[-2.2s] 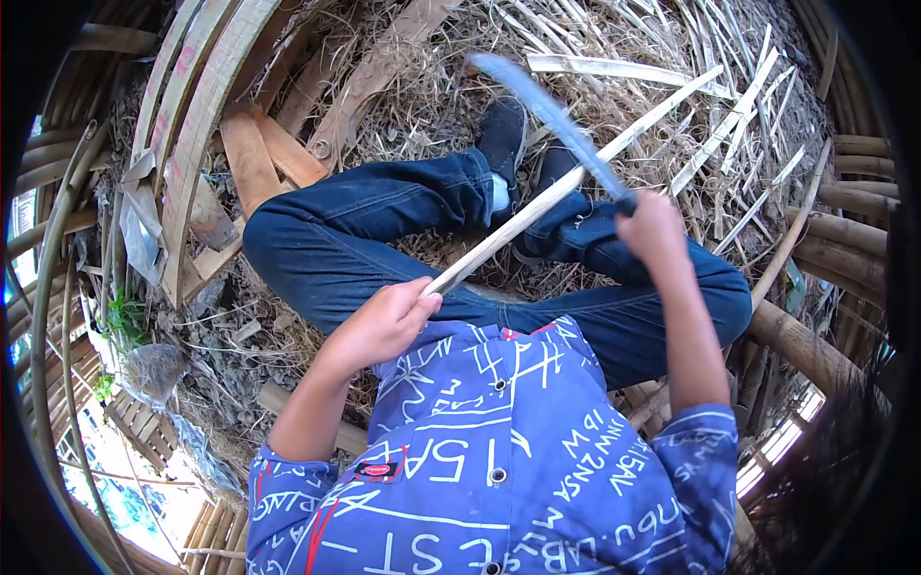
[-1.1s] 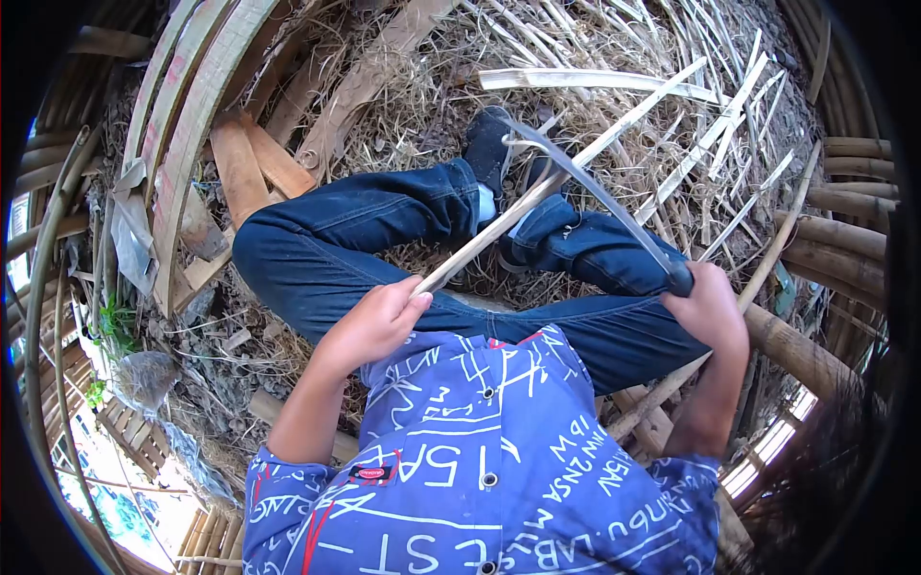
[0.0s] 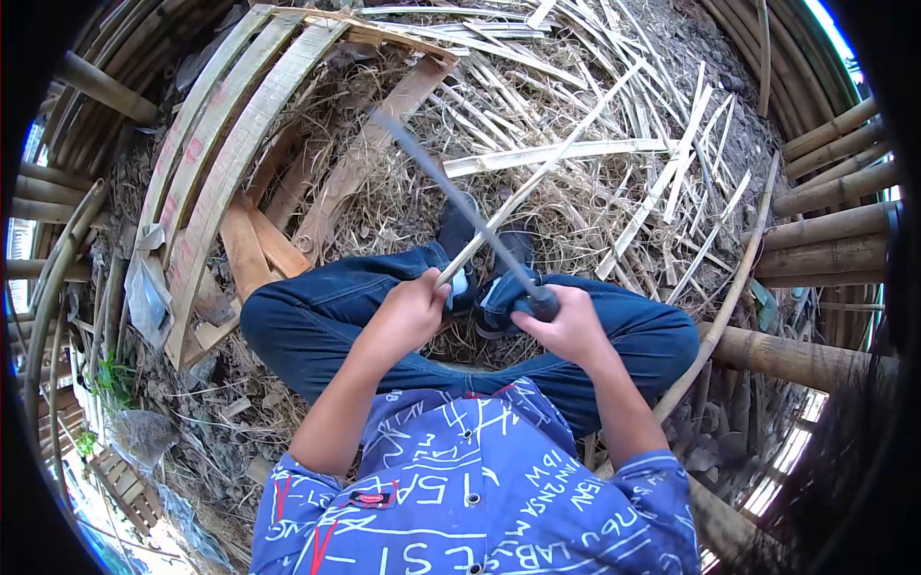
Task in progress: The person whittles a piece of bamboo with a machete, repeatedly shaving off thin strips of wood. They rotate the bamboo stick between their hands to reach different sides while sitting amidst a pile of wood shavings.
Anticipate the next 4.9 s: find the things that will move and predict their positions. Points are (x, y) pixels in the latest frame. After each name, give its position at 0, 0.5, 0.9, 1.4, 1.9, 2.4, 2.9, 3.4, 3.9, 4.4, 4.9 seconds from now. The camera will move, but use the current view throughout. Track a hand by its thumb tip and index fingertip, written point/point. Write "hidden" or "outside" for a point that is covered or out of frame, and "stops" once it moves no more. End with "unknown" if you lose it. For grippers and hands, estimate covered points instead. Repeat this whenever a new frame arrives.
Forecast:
machete with a dark handle: (468, 211) (422, 242) (470, 194) (437, 202) (410, 237) (550, 161) (396, 259) (496, 172) (452, 211) (427, 218) (489, 182)
long thin bamboo stick: (535, 178) (528, 180) (523, 189) (528, 193) (522, 193) (512, 216) (529, 201) (527, 208) (522, 222) (523, 217) (516, 222)
left hand: (446, 281)/(436, 286) (443, 286)/(435, 292) (437, 300)/(428, 309) (441, 302)/(432, 311) (438, 300)/(427, 308) (422, 330)/(413, 339) (443, 308)/(433, 315) (440, 318)/(433, 331) (447, 324)/(438, 330) (450, 314)/(441, 322) (446, 324)/(435, 330)
right hand: (517, 313)/(536, 310) (515, 289)/(523, 283) (546, 263)/(552, 256) (521, 280)/(525, 276) (510, 283)/(516, 277) (591, 225)/(595, 222) (495, 312)/(503, 306) (548, 247)/(553, 246) (533, 276)/(538, 274) (520, 299)/(523, 299) (550, 247)/(557, 246)

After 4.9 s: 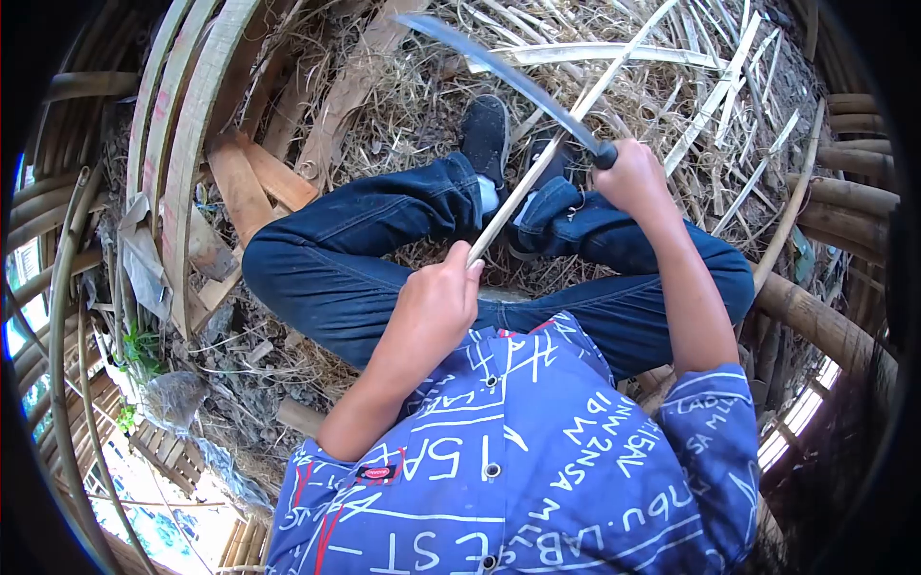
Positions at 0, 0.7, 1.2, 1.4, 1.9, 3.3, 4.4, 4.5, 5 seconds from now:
machete with a dark handle: (522, 83) (424, 172) (419, 167) (418, 167) (419, 174) (420, 155) (597, 87) (553, 97) (438, 159)
left hand: (476, 260)/(463, 267) (469, 246)/(458, 246) (465, 241)/(453, 246) (465, 242)/(452, 248) (463, 244)/(449, 251) (480, 240)/(467, 245) (445, 244)/(432, 252) (448, 246)/(434, 255) (459, 255)/(444, 263)
right hand: (600, 163)/(606, 163) (549, 241)/(552, 237) (548, 226)/(554, 219) (548, 224)/(555, 218) (547, 222)/(555, 212) (552, 210)/(560, 202) (650, 191)/(659, 193) (614, 211)/(620, 212) (553, 228)/(559, 223)

